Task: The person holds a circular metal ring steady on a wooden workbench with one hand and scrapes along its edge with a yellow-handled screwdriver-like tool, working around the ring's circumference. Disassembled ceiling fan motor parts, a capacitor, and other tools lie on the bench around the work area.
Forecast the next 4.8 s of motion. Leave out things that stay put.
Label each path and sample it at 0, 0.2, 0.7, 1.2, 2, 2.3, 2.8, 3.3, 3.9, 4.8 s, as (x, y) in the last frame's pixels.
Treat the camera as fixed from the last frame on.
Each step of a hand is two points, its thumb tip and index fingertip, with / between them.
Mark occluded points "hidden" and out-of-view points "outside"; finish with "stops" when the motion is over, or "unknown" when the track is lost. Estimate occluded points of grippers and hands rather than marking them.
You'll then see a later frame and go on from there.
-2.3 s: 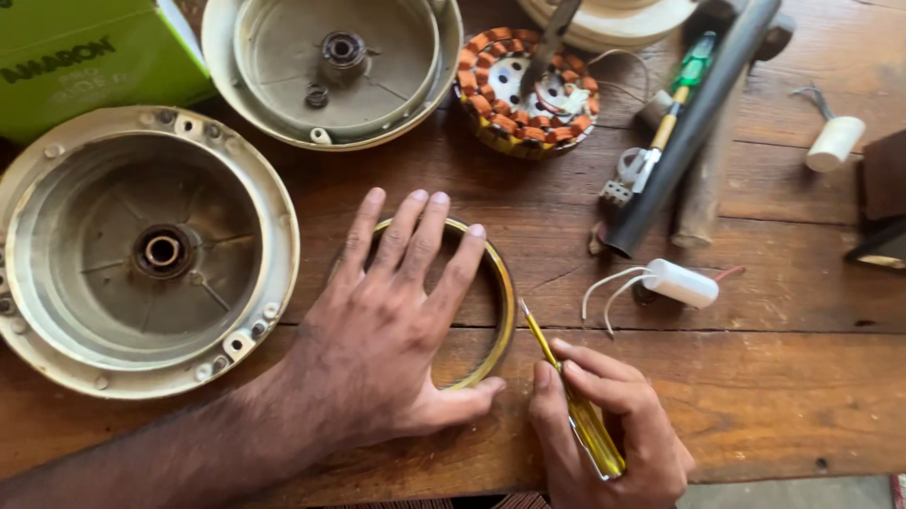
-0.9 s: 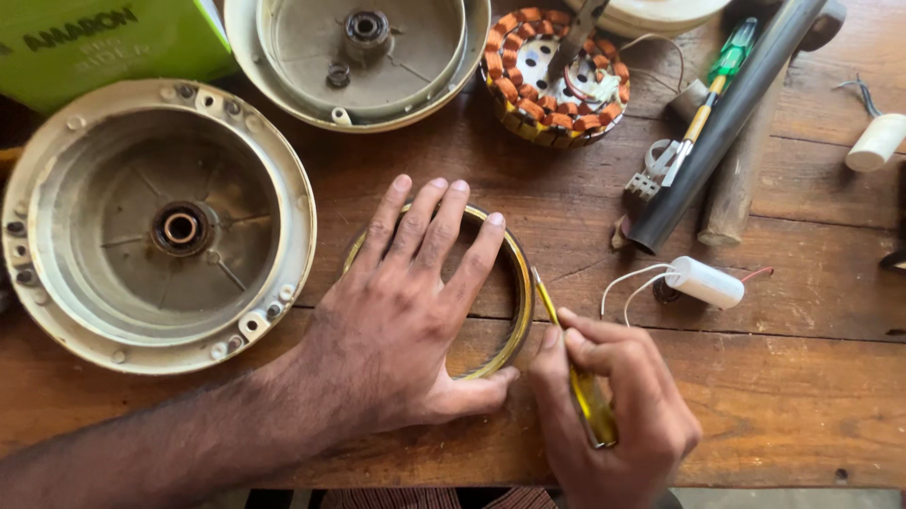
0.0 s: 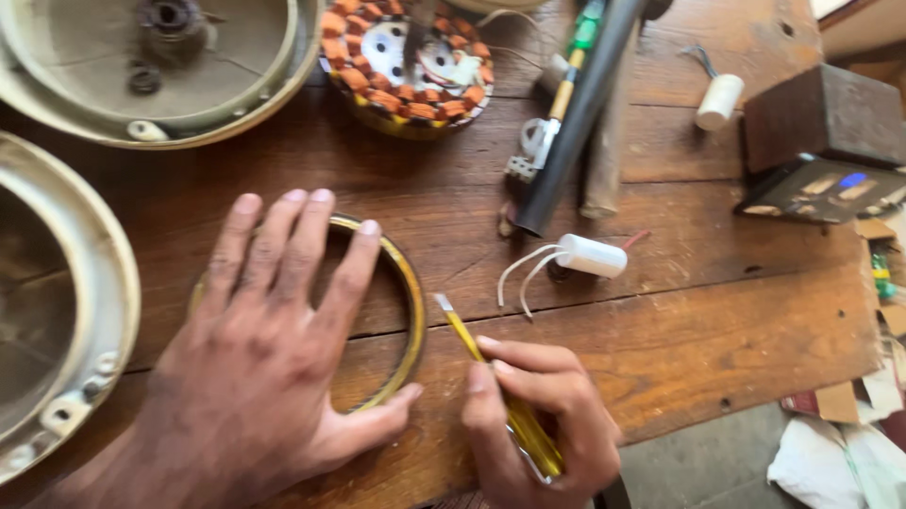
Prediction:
yellow-handled screwdriver: (500, 392) (495, 395) (547, 376) (562, 357) (497, 373) (477, 358) (489, 368) stops
right hand: (480, 371)/(505, 375) (472, 369)/(498, 377) (530, 353)/(565, 361) (550, 367)/(588, 372) (484, 352)/(488, 337) (462, 343)/(464, 322) (473, 332)/(473, 317) (470, 332)/(470, 316) stops

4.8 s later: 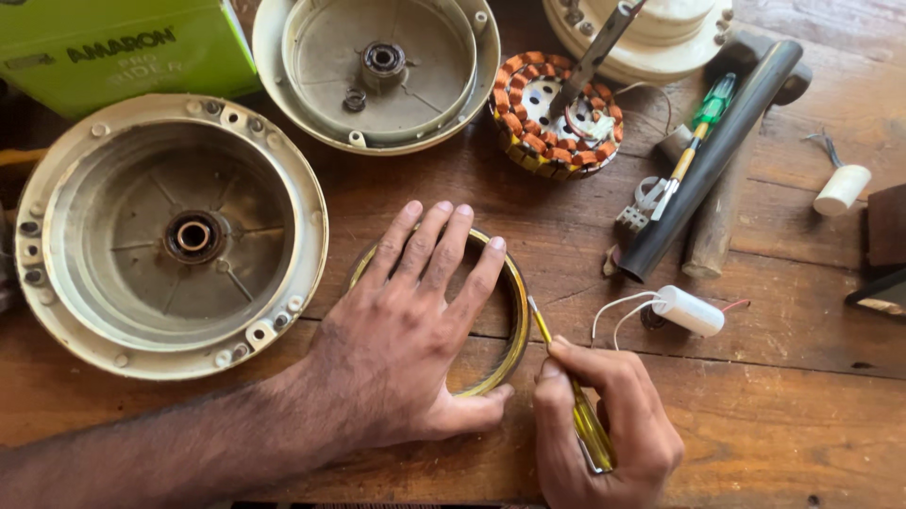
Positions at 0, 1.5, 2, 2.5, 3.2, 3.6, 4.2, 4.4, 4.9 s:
yellow-handled screwdriver: (571, 389) (584, 386) (494, 456) (506, 441) (583, 402) stops
left hand: (505, 397)/(490, 237) (498, 398)/(484, 236) (494, 378)/(488, 233) (498, 390)/(487, 235) stops
right hand: (559, 356)/(564, 339) (566, 363)/(572, 349) (490, 435)/(485, 418) (486, 434)/(483, 398) (561, 387)/(593, 371) (558, 381)/(587, 362) stops

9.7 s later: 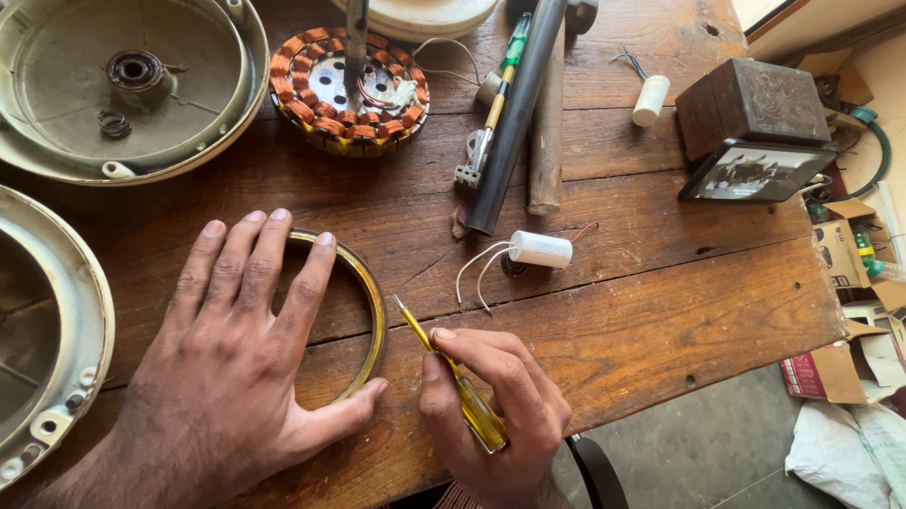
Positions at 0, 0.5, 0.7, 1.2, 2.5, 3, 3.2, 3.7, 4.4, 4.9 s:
yellow-handled screwdriver: (452, 375) (453, 374) (454, 373) (456, 369) (456, 368) (455, 370) (456, 368) (467, 352) (448, 361) (442, 364)
right hand: (433, 356)/(450, 331) (435, 356)/(451, 331) (435, 356)/(451, 331) (439, 351)/(455, 326) (438, 354)/(451, 329) (438, 356)/(452, 327) (442, 352)/(454, 327) (458, 344)/(452, 324) (426, 342)/(432, 326) (416, 340)/(425, 325)

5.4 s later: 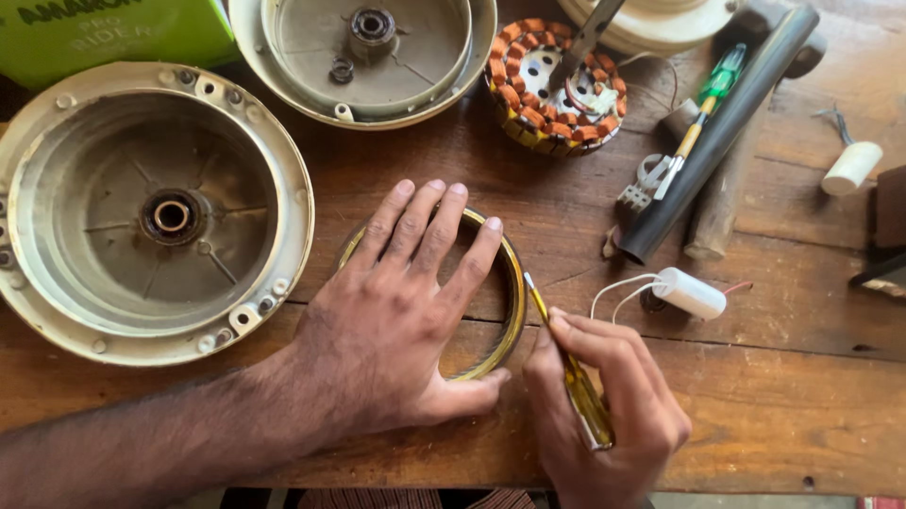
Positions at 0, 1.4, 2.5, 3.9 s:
yellow-handled screwdriver: (566, 362) (574, 340) (574, 355) (562, 327)
right hand: (548, 336)/(562, 327) (552, 321)/(567, 311) (555, 321)/(566, 306) (540, 316)/(556, 300)

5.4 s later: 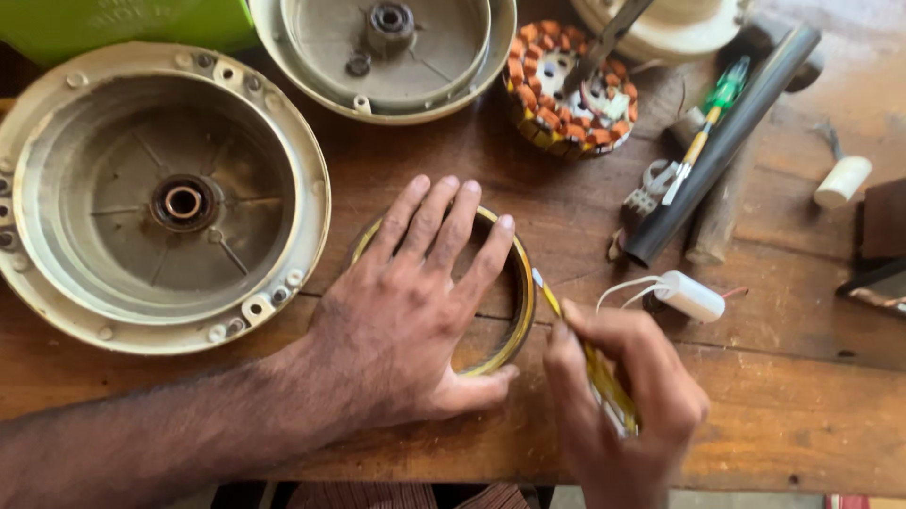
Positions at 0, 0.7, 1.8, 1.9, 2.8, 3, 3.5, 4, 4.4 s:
yellow-handled screwdriver: (585, 353) (574, 385) (558, 385) stops
left hand: (512, 380)/(494, 218) (514, 381)/(497, 219) (500, 376)/(488, 217) stops
right hand: (570, 330)/(581, 322) (555, 351)/(572, 350) (537, 359)/(562, 347) (536, 357)/(561, 346) (537, 359)/(563, 349) stops

